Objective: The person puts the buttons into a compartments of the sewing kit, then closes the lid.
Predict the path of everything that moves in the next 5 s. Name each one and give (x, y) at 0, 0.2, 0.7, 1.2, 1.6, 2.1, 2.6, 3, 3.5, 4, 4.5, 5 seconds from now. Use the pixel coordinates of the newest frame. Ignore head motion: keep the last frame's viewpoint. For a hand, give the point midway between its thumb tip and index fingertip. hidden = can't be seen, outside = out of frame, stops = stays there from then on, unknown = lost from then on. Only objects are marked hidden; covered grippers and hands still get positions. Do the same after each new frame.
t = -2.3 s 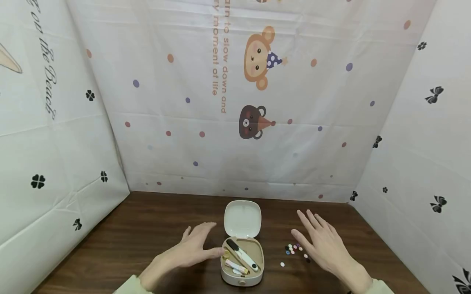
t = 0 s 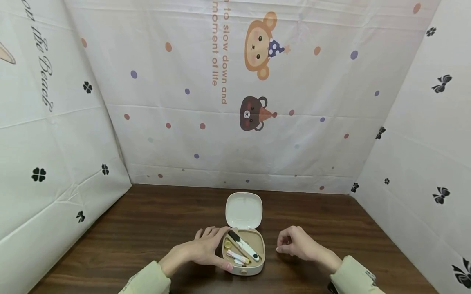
white button: (277, 249) (273, 245) (260, 238) (248, 232) (243, 232) stops
right hand: (280, 253) (276, 248) (262, 241) (251, 236) (247, 235) (245, 236) (243, 235) (254, 228) (288, 241) (290, 246) stops

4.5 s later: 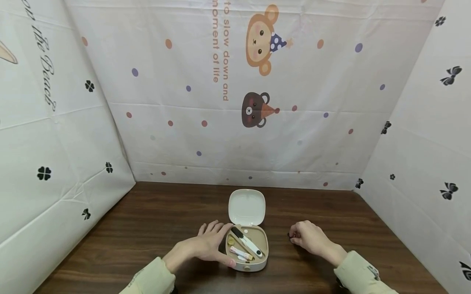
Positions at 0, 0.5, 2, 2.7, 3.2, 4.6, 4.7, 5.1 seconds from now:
blue-gray button: hidden (292, 238) (253, 234) (248, 232) stops
right hand: (293, 243) (294, 244) (255, 237) (249, 235) (253, 231) (300, 242) (300, 242) (293, 242)

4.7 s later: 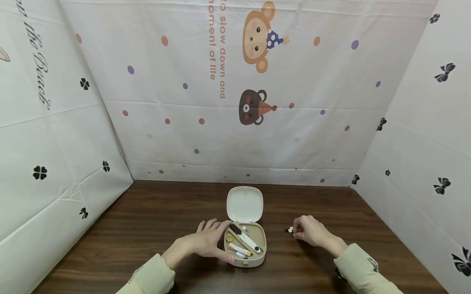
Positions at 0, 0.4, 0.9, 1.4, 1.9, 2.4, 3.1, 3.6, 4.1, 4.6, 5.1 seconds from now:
pale pink button: (294, 234) (287, 236) (267, 229) (252, 227) (248, 226) (248, 228) hidden hidden (246, 226) stops
right hand: (297, 238) (291, 238) (271, 233) (255, 230) (251, 230) (252, 231) (252, 232) (252, 229) (278, 224) (290, 231) (292, 234)

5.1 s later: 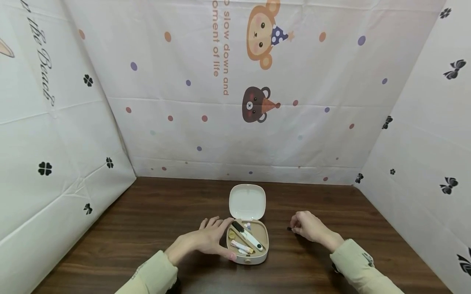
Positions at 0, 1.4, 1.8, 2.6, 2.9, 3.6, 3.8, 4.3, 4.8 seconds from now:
pale mint button: (293, 229) (272, 226) (260, 225) (251, 226) stops
right hand: (295, 232) (275, 228) (262, 227) (253, 229) (253, 227) (256, 229) (262, 227) (291, 224) (291, 231)

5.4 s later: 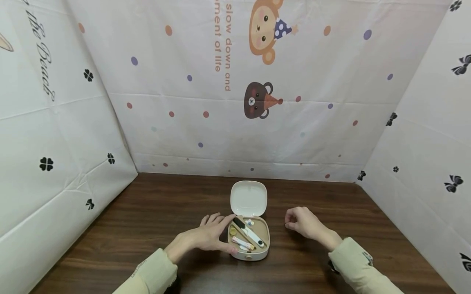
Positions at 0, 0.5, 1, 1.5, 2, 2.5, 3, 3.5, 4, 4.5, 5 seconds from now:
black button: (286, 225) (269, 222) (257, 223) stops
right hand: (289, 227) (272, 224) (260, 225) (259, 224) (262, 226) (261, 225) (279, 221) (298, 222) (299, 227) stops

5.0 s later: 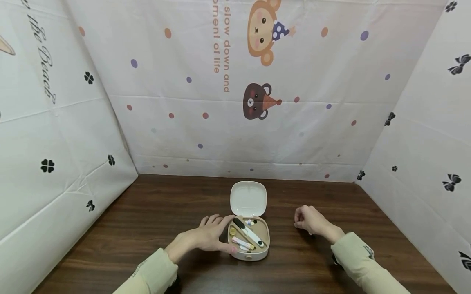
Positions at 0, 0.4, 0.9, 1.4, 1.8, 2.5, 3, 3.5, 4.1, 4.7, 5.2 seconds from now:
cream button: (295, 224) (284, 224) (267, 224) (255, 226) stops
right hand: (298, 226) (288, 225) (269, 227) (258, 230) (257, 229) (258, 230) (267, 225) (297, 221) (303, 231) stops

